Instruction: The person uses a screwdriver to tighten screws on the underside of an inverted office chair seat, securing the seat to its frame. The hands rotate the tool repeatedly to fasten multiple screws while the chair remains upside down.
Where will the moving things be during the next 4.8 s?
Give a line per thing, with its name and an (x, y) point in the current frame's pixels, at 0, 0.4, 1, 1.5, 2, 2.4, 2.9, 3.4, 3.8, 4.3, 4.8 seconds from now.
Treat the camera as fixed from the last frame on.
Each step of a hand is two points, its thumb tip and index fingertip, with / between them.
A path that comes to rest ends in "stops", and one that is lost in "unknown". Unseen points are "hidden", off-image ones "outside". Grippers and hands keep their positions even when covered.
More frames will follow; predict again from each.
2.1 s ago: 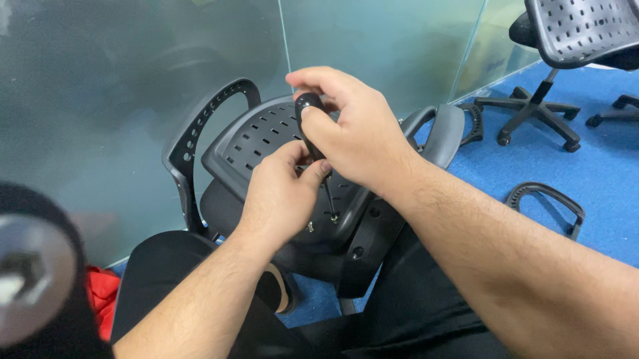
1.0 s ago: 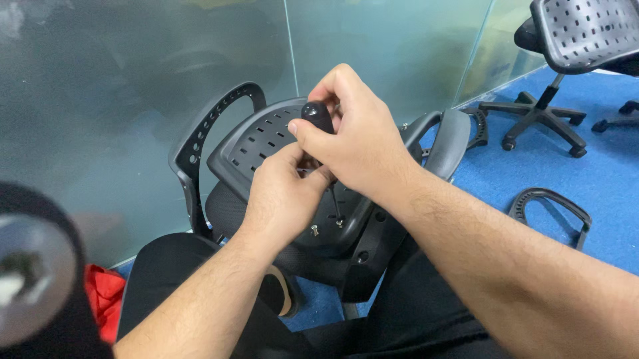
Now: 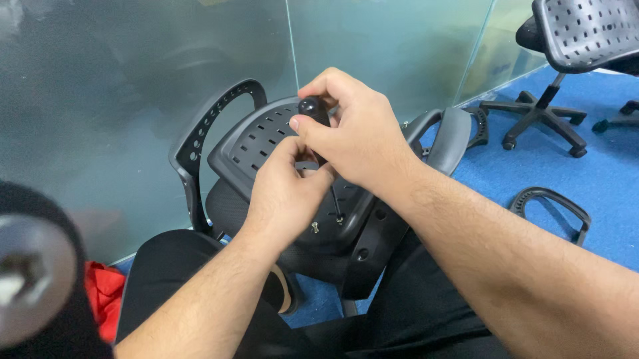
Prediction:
left hand: (332, 170)/(317, 162) (330, 169)/(322, 163) (332, 170)/(319, 175) (330, 170)/(324, 170) (329, 171)/(319, 155) (333, 167)/(327, 168) (333, 173)/(321, 178) (334, 167)/(319, 174) stops
right hand: (297, 124)/(306, 96) (313, 117)/(298, 89) (304, 113)/(295, 74) (290, 129)/(313, 106) (290, 129)/(298, 102) (302, 118)/(289, 98) (299, 127)/(320, 110) (299, 122)/(319, 104) (298, 126)/(291, 96) (302, 123)/(287, 93) (299, 119)/(298, 90)

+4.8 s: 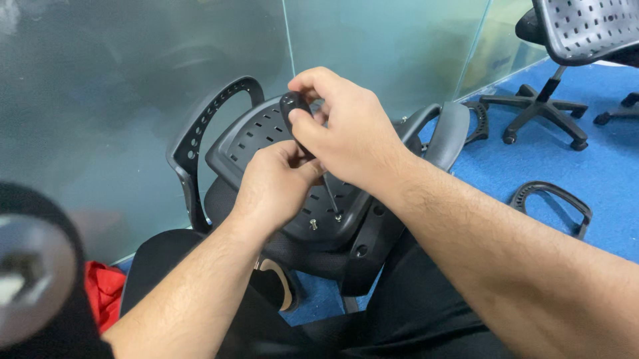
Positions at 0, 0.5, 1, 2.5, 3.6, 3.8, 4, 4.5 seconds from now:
black-handled screwdriver: (312, 152) (321, 152) (317, 152) (319, 151) (321, 157) (323, 157) (324, 158) (309, 156)
small silver screw: (337, 217) (339, 219) (340, 216) (336, 215) (336, 217) (337, 215) (337, 218) (324, 207)
left hand: (323, 164)/(319, 170) (329, 165)/(321, 163) (330, 164)/(325, 161) (330, 162)/(324, 171) (336, 169)/(331, 162) (337, 176)/(331, 171) (339, 180)/(332, 181) (325, 174)/(325, 167)
right hand: (296, 116)/(295, 86) (297, 128)/(315, 96) (288, 124)/(304, 96) (299, 113)/(291, 82) (293, 129)/(294, 107) (297, 128)/(301, 116) (298, 125)/(299, 116) (279, 126)/(281, 115)

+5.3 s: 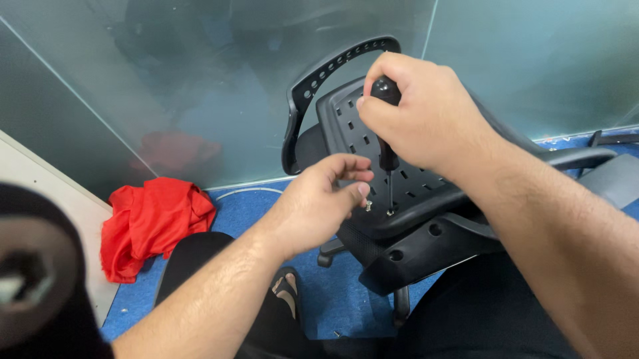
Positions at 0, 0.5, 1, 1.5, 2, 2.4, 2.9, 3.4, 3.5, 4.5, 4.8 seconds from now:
small silver screw: (390, 212) (385, 221) (385, 224) (383, 222) (392, 228) stops
left hand: (367, 188)/(370, 165) (390, 172)/(377, 168) (391, 164)/(383, 169) (395, 158)/(397, 163) (389, 166)/(394, 171) (400, 170)/(387, 178) (391, 163)/(397, 161) (392, 166)/(392, 174) (395, 166)/(395, 173) (400, 173)/(383, 180) (387, 163)/(394, 164)
right hand: (367, 103)/(372, 98) (358, 99)/(365, 96) (347, 107)/(364, 93) (374, 120)/(374, 106) (376, 112)/(344, 89) (361, 120)/(392, 109) (373, 112)/(376, 97) (391, 117)/(366, 95) (391, 116)/(367, 98) (365, 116)/(391, 100) (382, 115)/(368, 90)

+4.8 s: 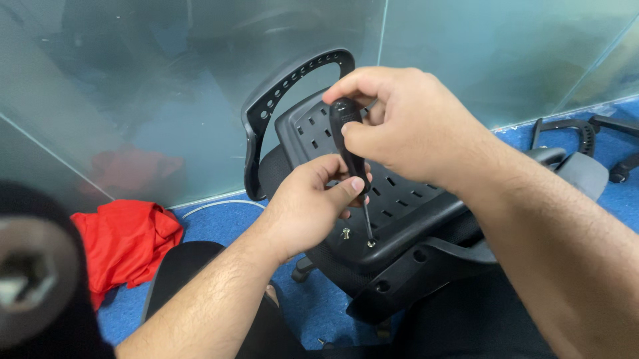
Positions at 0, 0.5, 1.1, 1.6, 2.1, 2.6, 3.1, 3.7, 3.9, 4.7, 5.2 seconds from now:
black-handled screwdriver: (355, 167) (360, 164) (356, 164) (348, 173) (351, 176) (356, 170) (364, 174) (367, 183) stops
small silver screw: (370, 243) (375, 243) (375, 244) (378, 241) (374, 245) (371, 252) (363, 272) (366, 287) (371, 296) (388, 299) (379, 293)
left hand: (363, 179)/(369, 179) (364, 176)/(370, 179) (367, 175)/(349, 182) (355, 179)/(357, 178) (358, 181)/(363, 187) (360, 192)/(366, 189) (369, 187)/(379, 191) (380, 193)/(374, 193) (380, 195)/(365, 191) (375, 193)/(370, 189) (376, 189)/(376, 192)
right hand: (353, 132)/(337, 107) (354, 122)/(336, 105) (341, 114)/(331, 89) (313, 143)/(329, 125) (331, 147)/(323, 133) (334, 137)/(339, 113) (365, 146)/(353, 119) (363, 155)/(355, 132) (355, 156)/(349, 132) (357, 159)/(343, 123) (351, 154)/(342, 112)

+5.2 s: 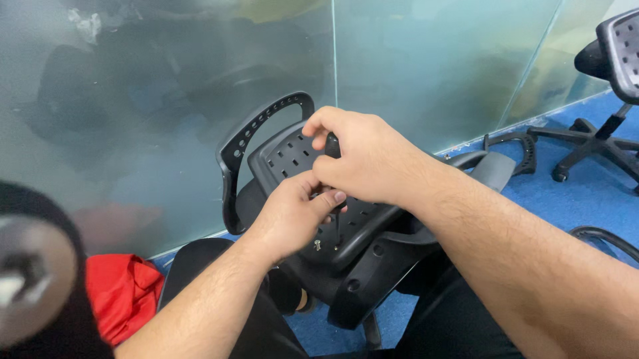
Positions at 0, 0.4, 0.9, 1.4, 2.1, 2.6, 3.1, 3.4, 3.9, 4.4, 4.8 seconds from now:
black-handled screwdriver: (334, 188) (338, 188) (337, 179) (334, 193) (324, 197) (326, 198) (326, 197) (325, 194) (334, 200) stops
small silver screw: (336, 247) (363, 256) stops
small silver screw: (318, 244) (318, 244) (318, 244) (331, 250) (334, 252) (336, 251) (336, 258) stops
left hand: (343, 193)/(345, 196) (309, 209)/(317, 215) (315, 238)/(321, 238) (336, 216)/(337, 221) (332, 200)/(332, 189) (339, 197)/(336, 194) (337, 197)/(342, 190) (332, 196)/(333, 194) (337, 200)/(330, 195) (345, 198)/(329, 179) (334, 193)/(338, 194)
right hand: (316, 162)/(306, 130) (317, 155)/(328, 141) (336, 152)/(338, 122) (334, 169)/(332, 141) (314, 180)/(320, 165) (313, 179)/(323, 160) (312, 177)/(323, 150) (315, 171)/(339, 164) (318, 167)/(342, 159) (318, 173)/(327, 158) (331, 174)/(321, 155)

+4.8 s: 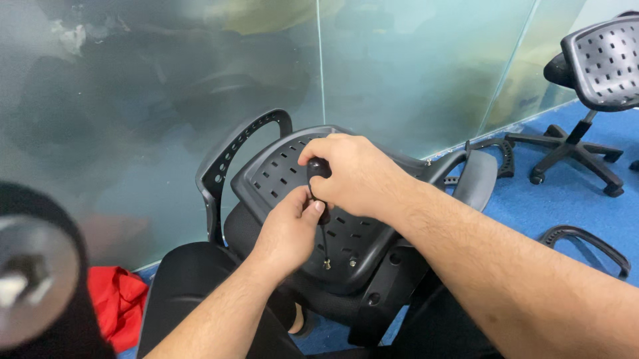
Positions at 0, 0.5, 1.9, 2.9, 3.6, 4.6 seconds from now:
left hand: (324, 201)/(327, 202) (329, 202)/(324, 198) (322, 202)/(319, 188) (331, 208)/(323, 198) (327, 204)/(323, 202) (327, 218)/(324, 204)
right hand: (320, 183)/(310, 164) (314, 170)/(312, 151) (305, 183)/(302, 163) (302, 186)/(329, 175) (301, 187)/(311, 177) (312, 202)/(308, 190)

